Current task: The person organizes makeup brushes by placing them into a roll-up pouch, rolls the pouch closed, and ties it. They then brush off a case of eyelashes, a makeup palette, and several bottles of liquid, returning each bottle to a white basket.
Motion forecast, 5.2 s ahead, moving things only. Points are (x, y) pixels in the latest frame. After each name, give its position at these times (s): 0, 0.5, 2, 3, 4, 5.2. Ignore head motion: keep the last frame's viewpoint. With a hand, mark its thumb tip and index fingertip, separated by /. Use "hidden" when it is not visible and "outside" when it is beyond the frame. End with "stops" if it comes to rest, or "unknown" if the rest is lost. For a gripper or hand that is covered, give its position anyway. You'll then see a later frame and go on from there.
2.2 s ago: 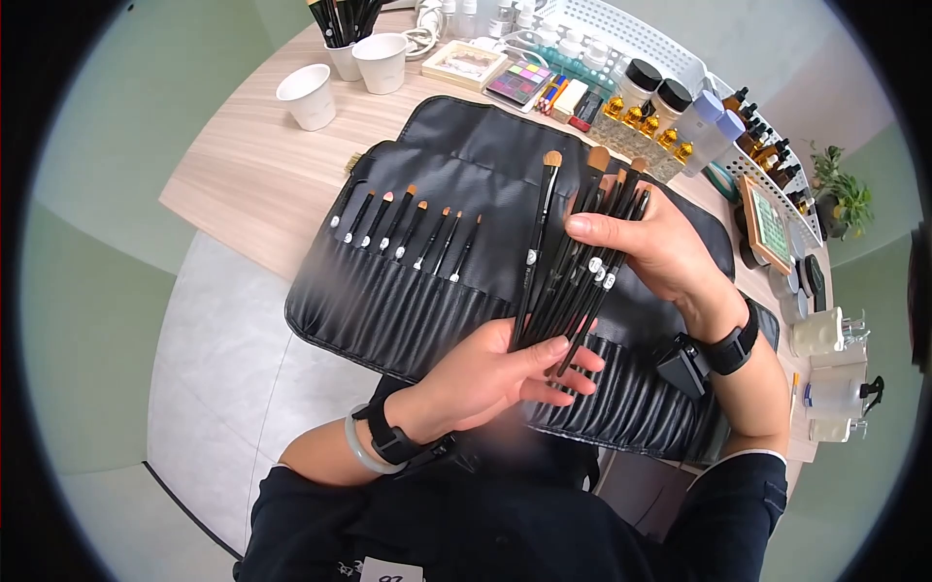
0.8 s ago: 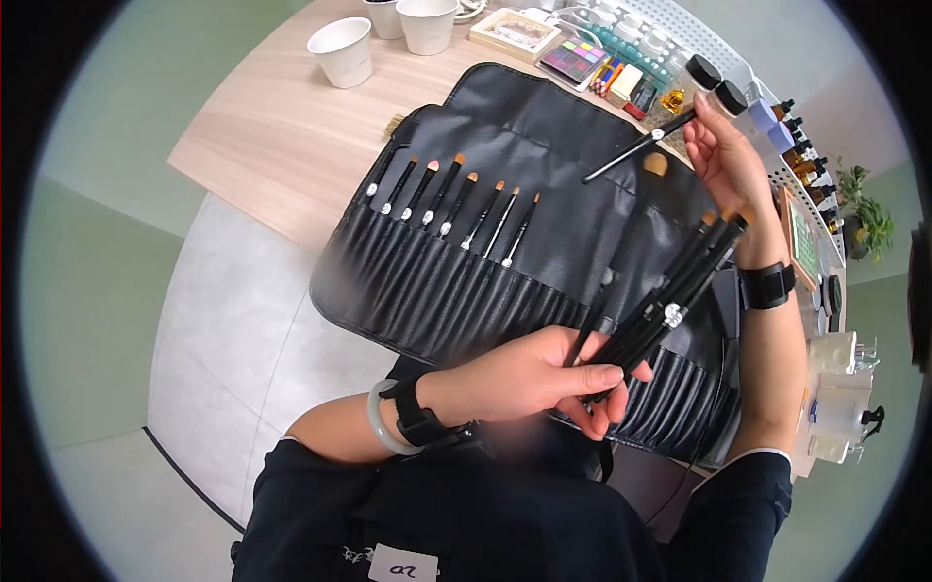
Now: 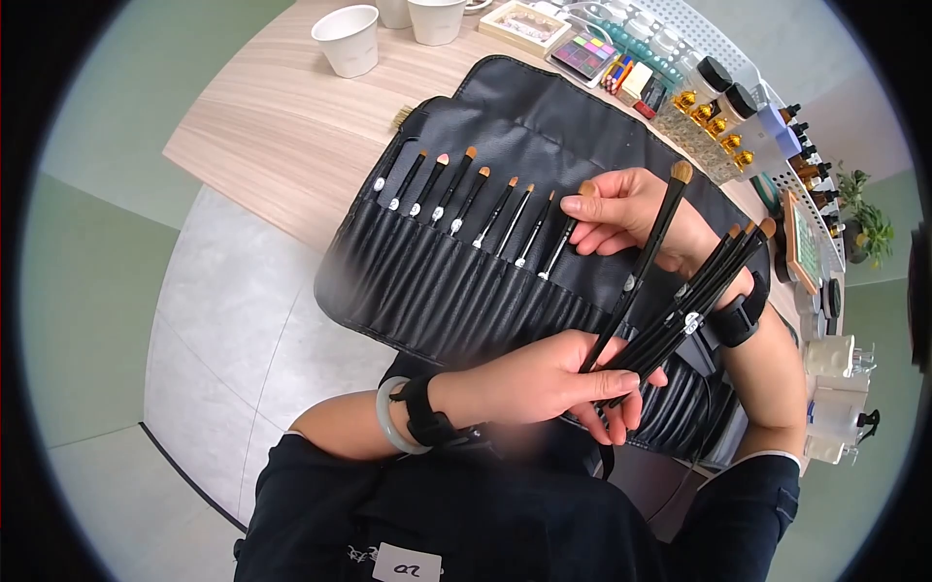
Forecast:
bunch of slim makeup brushes: (673, 314) (655, 295) (673, 315) (655, 299) (655, 307) (659, 314)
medium brown-tipped eyeshadow brush: hidden hidden (604, 218) (588, 250) stops
flat orange-tipped eyeshadow brush: hidden hidden hidden hidden (710, 236) (599, 256)
long golden-tipped makeup brush: (636, 274) (609, 253) (632, 268) (615, 256) (607, 263) (609, 264)
left hand: (635, 377)/(651, 383) (634, 360)/(653, 357) (637, 375)/(639, 388) (636, 357)/(652, 351) (640, 367)/(650, 353) (637, 374)/(651, 357)
right hand: (567, 198)/(582, 220) (711, 160)/(668, 169) (628, 165)/(620, 176) (752, 182)/(702, 201) (762, 179)/(744, 173) (666, 211)/(647, 216)

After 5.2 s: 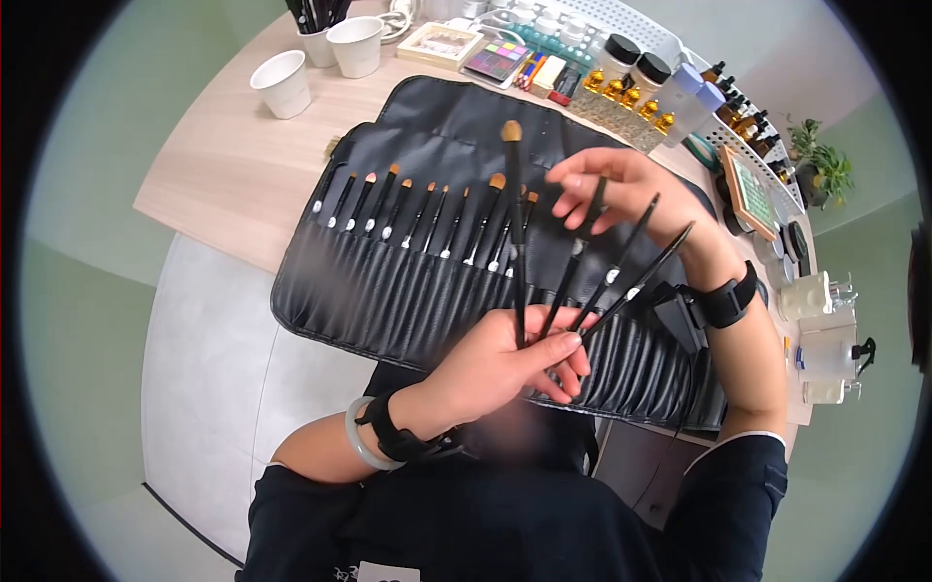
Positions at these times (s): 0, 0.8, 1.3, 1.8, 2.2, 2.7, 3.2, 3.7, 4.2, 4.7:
bunch of slim makeup brushes: (585, 276) (589, 271) (612, 284) (622, 307) (627, 298) (665, 391) (652, 426) (632, 316) (647, 333) (645, 333)
long golden-tipped makeup brush: (517, 236) (526, 237) (563, 241) (565, 205) (541, 227) (541, 229) (539, 245) stops
thin brown-tipped detail brush: hidden hidden hidden hidden hidden hidden hidden hidden (620, 272) (575, 239)
left hand: (572, 336)/(590, 321) (580, 336)/(591, 319) (582, 346)/(594, 326) (581, 360)/(599, 343) (580, 358)/(595, 349) (591, 422)/(621, 392) (581, 442)/(617, 418) (592, 380)/(611, 363) (599, 384)/(613, 362) unknown
right hand: (569, 178)/(558, 189) (630, 188)/(606, 174) (582, 170)/(585, 176) (589, 150)/(594, 158) (543, 213)/(548, 217) (541, 218)/(557, 222) (536, 251)/(552, 256) (618, 188)/(601, 191) (656, 184)/(638, 174) (602, 179)/(596, 167)

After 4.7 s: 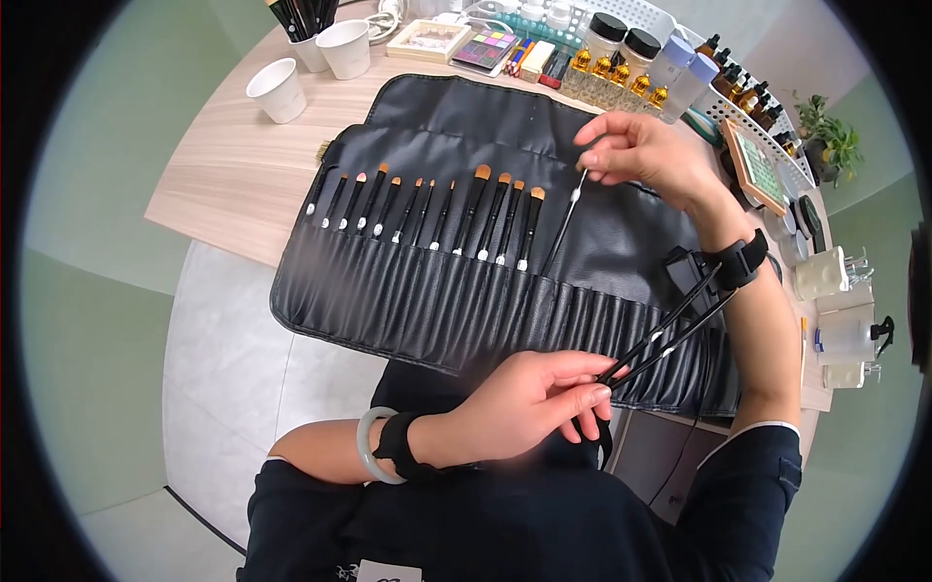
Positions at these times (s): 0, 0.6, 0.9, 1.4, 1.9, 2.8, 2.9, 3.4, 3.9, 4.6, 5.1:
bunch of slim makeup brushes: (642, 311) (641, 311) (633, 295) hidden hidden hidden hidden hidden hidden hidden hidden
thin brown-tipped detail brush: (566, 218) (551, 240) stops
thin black liner brush: hidden hidden (626, 276) (608, 192) (592, 218) (576, 251) stops
thin small-tipped makeup brush: hidden (657, 311) (647, 296) (664, 335) (651, 317) (628, 285) (628, 285) (612, 218) (589, 254) (584, 261) (587, 252)
right hand: (589, 156)/(584, 144) (592, 171)/(577, 170) (662, 184)/(636, 196) (644, 125)/(639, 130) (609, 148)/(610, 152) (641, 245)/(610, 216) (661, 255)/(633, 229) (641, 156)/(638, 150) (589, 232)/(588, 224) (575, 221)/(584, 235) (627, 209)/(642, 229)

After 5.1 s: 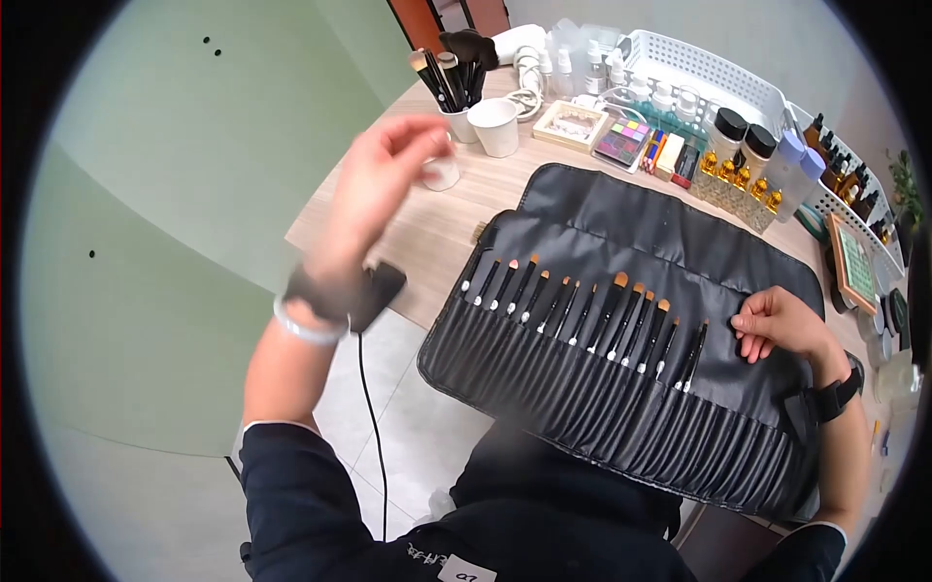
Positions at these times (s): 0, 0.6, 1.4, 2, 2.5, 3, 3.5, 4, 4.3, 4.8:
bunch of large makeup brushes: (456, 79) (456, 79) (458, 79) (454, 75) (452, 72) (440, 55) (437, 20) (448, 24) (456, 27) (385, 31)
long thin black makeup brush: hidden hidden hidden hidden hidden hidden (405, 65) (417, 73) (405, 83) (385, 101)
left hand: (444, 134)/(447, 129) (439, 87)/(401, 86) (454, 99)/(447, 80) (469, 95)/(469, 76) (454, 93)/(458, 78) (441, 55)/(454, 47) (441, 17)/(456, 10) (467, 9)/outside (483, 3)/outside outside
right hand: (735, 321)/(746, 340) (737, 302)/(743, 317) (463, 94)/(486, 77) (430, 77)/(449, 73) (418, 69)/(444, 69) (408, 26)/(415, 38) outside outside outside/(441, 0) (499, 127)/(474, 133)

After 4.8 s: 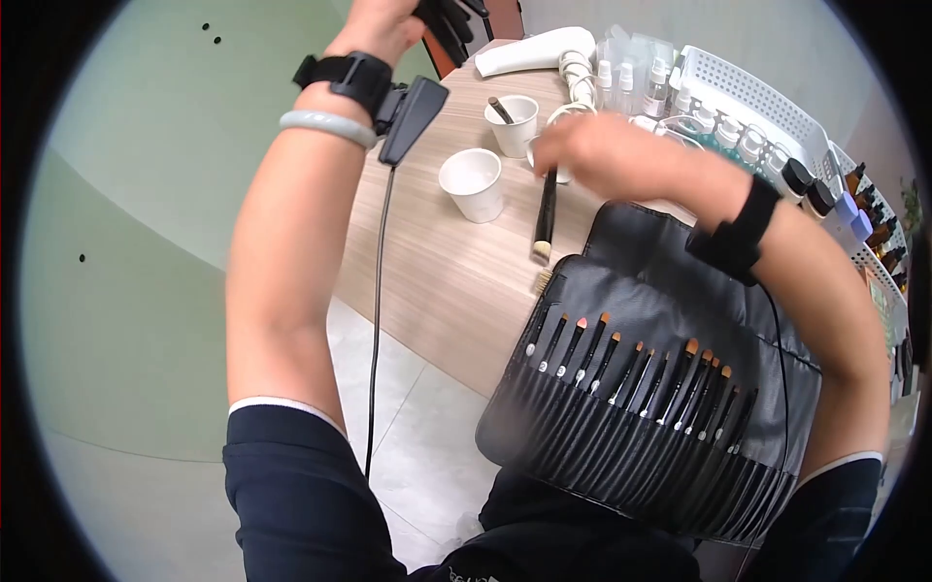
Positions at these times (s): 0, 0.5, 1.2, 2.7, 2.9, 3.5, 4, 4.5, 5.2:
bunch of large makeup brushes: (437, 15) (399, 38) (373, 51) (374, 106) (358, 116) (267, 134) (341, 153) (813, 368) (842, 426)
thick flat-top foundation brush: (546, 215) (530, 142) (502, 46) (556, 117) (536, 101) (487, 133) (568, 95) (877, 405) (867, 431)
slim angled makeup brush: (501, 112) (501, 112) (496, 97) hidden hidden hidden (555, 150) (862, 409) hidden
long thin black makeup brush: (461, 117) (430, 142) (416, 158) (416, 158) (412, 167) (319, 155) (426, 278) (869, 404) hidden
left hand: outside (397, 9)/(401, 12) (363, 20)/(369, 23) (391, 77)/(391, 79) (370, 74)/(370, 69) (269, 95)/(275, 84) (361, 88)/(392, 79) (845, 366)/(842, 346) (841, 450)/(850, 407)
right hand: (581, 160)/(549, 163) (533, 191)/(521, 178) (478, 64)/(493, 61) (574, 136)/(589, 125) (541, 126)/(564, 111) (513, 151)/(519, 139) (471, 85)/(468, 109) (893, 364)/(872, 325) (872, 409)/(870, 393)

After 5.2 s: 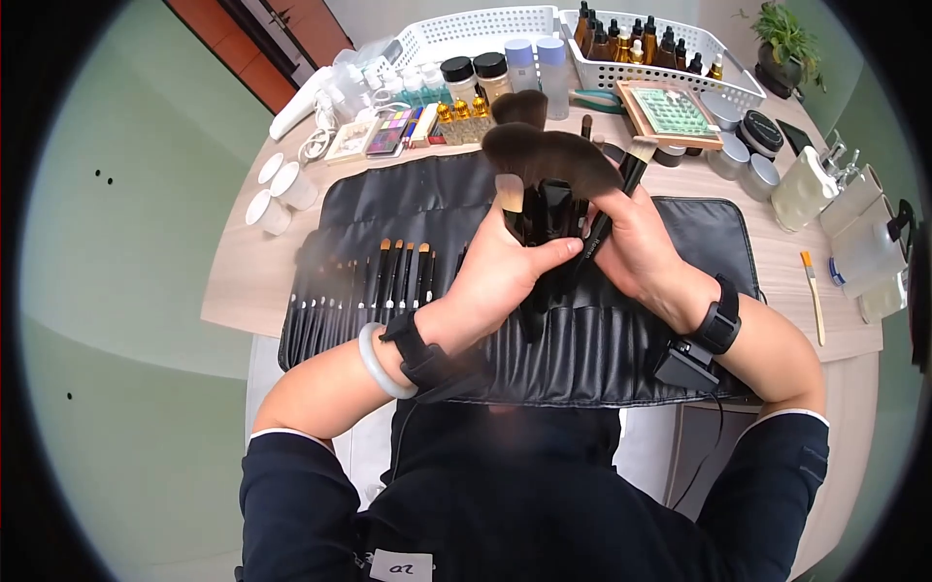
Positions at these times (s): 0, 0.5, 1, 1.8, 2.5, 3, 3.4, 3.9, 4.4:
bunch of large makeup brushes: (545, 218) (544, 172) (540, 186) (504, 169) (535, 177) (504, 164) (449, 178) (356, 321) (317, 318)
thick flat-top foundation brush: (616, 201) (604, 122) (590, 173) (553, 164) (566, 165) (530, 151) (474, 169) (376, 295) (331, 301)
left hand: (581, 244)/(563, 196) (575, 206)/(556, 149) (565, 227)/(563, 171) (533, 191)/(540, 160) (569, 204)/(562, 173) (537, 175)/(534, 166) (481, 200)/(482, 190) (378, 337)/(379, 320) (330, 336)/(334, 319)
right hand: (584, 174)/(568, 161) (600, 105)/(547, 103) (574, 165)/(544, 147) (521, 131)/(512, 131) (550, 115)/(522, 128) (618, 225)/(622, 175) (628, 206)/(635, 175) (627, 202)/(630, 177) (618, 202)/(623, 178)

